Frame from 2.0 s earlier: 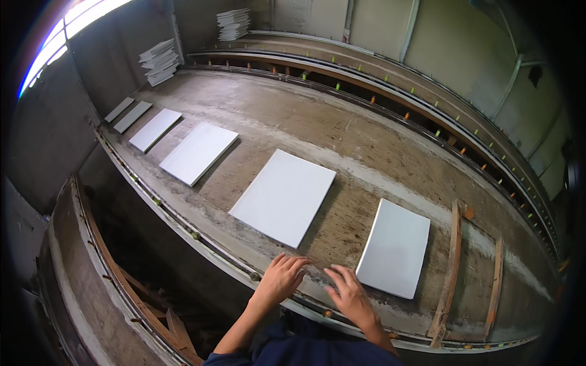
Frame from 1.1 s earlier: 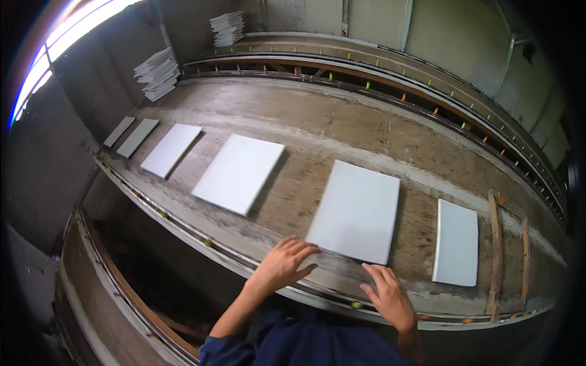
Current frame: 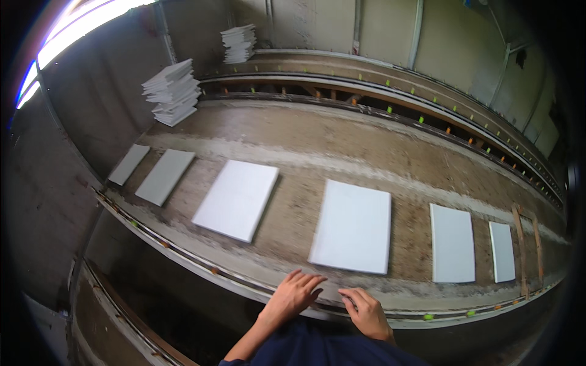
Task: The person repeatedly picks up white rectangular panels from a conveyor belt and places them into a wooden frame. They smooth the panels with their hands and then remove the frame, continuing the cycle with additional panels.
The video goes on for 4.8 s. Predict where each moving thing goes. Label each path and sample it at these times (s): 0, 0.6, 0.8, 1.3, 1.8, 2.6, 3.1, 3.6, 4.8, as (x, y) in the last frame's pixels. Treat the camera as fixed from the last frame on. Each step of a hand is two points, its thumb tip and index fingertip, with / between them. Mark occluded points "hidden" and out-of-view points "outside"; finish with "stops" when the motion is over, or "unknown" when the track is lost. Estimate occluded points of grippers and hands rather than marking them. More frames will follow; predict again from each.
left hand: (317, 293)/(325, 277) (236, 268)/(239, 257) (222, 271)/(227, 259) (165, 232)/(168, 222) (145, 222)/(148, 215) (118, 195)/(122, 191) (123, 129)/(129, 126) (154, 114)/(159, 113) (161, 96)/(165, 101)
right hand: (344, 301)/(342, 292) (237, 280)/(237, 272) (232, 272)/(230, 264) (182, 239)/(183, 233) (147, 219)/(150, 216) (133, 189)/(135, 187) (153, 118)/(155, 117) (178, 92)/(189, 93) (161, 105)/(170, 98)

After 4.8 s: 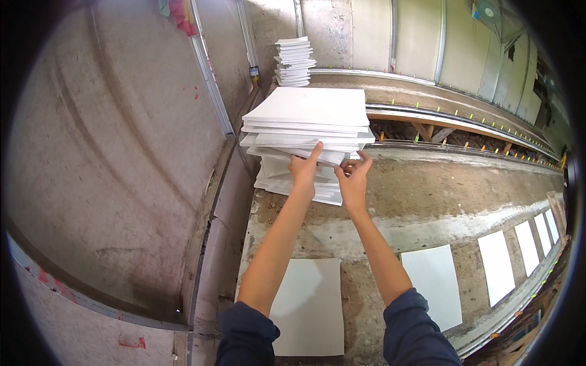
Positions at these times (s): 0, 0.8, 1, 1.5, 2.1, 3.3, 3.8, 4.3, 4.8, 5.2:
stack of white panels: (308, 124) (305, 123) (303, 126) (284, 130) (383, 205) (539, 302) (547, 278) (554, 255) (559, 241) (556, 226)
left hand: (320, 144)/(305, 151) (316, 149)/(299, 150) (305, 154)/(301, 154) (269, 172)/(265, 169) (308, 251)/(307, 216) (523, 286)/(516, 287) (536, 265)/(530, 269) (543, 245)/(538, 250) (550, 233)/(546, 237) (548, 223)/(544, 226)
right hand: (340, 167)/(358, 152) (346, 167)/(356, 149) (352, 165)/(362, 151) (386, 130)/(369, 138) (466, 249)/(464, 221) unknown

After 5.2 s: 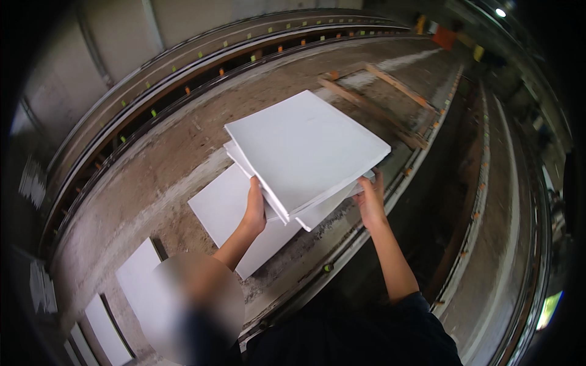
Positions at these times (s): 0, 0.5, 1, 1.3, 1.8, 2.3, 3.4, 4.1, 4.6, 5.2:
stack of white panels: (305, 157) (302, 134) (306, 136) (315, 132) stops
white rectangular panel: hidden hidden hidden (314, 128) (318, 107) (377, 78) (382, 107) stops
left hand: (254, 176)/(266, 175) (269, 153)/(279, 155) (271, 163)/(269, 168) (283, 154)/(265, 154) (311, 128)/(280, 123) (373, 89)/(356, 81) (373, 119)/(364, 116) stops
right hand: (358, 177)/(366, 165) (351, 136)/(347, 127) (357, 147)/(344, 135) (360, 111)/(350, 107) (356, 104)/(348, 83) (395, 77)/(387, 70) (395, 103)/(388, 99) (393, 105)/(388, 98) stops

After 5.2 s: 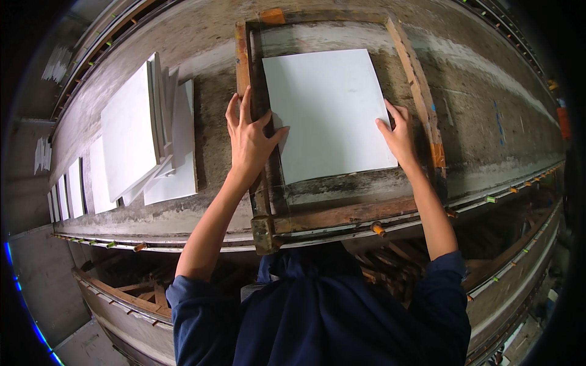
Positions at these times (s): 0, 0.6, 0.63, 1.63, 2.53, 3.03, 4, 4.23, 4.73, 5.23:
wooden frame: (339, 119) (339, 119) (339, 119) (339, 119) (339, 119) (339, 119) (378, 80) (428, 91) (440, 104) (453, 117)
left hand: (282, 132)/(272, 114) (290, 134)/(272, 119) (292, 135)/(273, 117) (337, 78)/(314, 47) (332, 125)/(286, 87) (353, 174)/(334, 117) (283, 69)/(270, 20) (363, 75)/(360, 41) (382, 110)/(371, 76) (400, 125)/(389, 92)
right hand: (376, 121)/(384, 102) (373, 126)/(381, 100) (372, 126)/(379, 99) (339, 65)/(333, 48) (360, 108)/(365, 82) (339, 147)/(339, 114) (448, 86)/(463, 65) (470, 97)/(484, 80) (477, 117)/(485, 103) (486, 128)/(493, 116)

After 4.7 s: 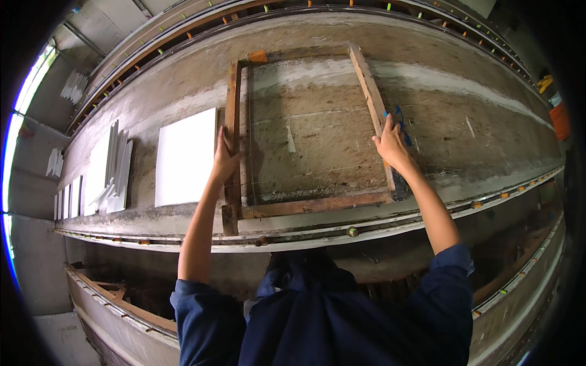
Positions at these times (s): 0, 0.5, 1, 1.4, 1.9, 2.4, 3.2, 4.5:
white rectangular panel: (99, 166) (99, 166) (99, 166) (99, 166) (99, 166) (99, 172) (115, 147) (318, 137)
wooden frame: (309, 133) (317, 142) (325, 141) (315, 134) stops
left hand: (238, 152)/(221, 126) (247, 162)/(229, 136) (250, 166)/(232, 138) (255, 175)/(236, 148) (115, 197)/(108, 190) (98, 199)/(92, 205) (108, 197)/(104, 178) (275, 139)/(266, 131)
right hand: (375, 134)/(391, 114) (389, 144)/(403, 126) (394, 148)/(407, 129) (398, 150)/(411, 130) (154, 163)/(151, 153) (116, 180)/(122, 167) (134, 126)/(158, 113) (359, 120)/(364, 109)

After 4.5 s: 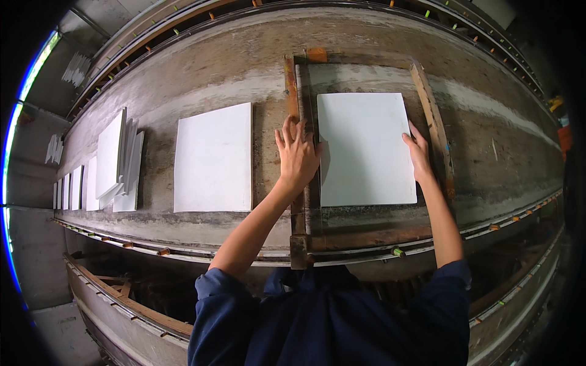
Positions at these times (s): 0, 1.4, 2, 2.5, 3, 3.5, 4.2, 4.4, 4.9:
left hand: (320, 145)/(309, 135) (316, 151)/(313, 143) (315, 148)/(313, 139) (314, 155)/(312, 142) (326, 159)/(315, 141) (362, 126)/(341, 91) (351, 96)/(328, 81) (354, 122)/(331, 98) (364, 212)/(358, 162)
right hand: (404, 134)/(407, 122) (391, 129)/(398, 115) (391, 130)/(397, 116) (391, 132)/(400, 118) (382, 136)/(389, 119) (378, 127)/(384, 105) (375, 100)/(386, 83) (378, 112)/(393, 97) (366, 194)/(377, 155)

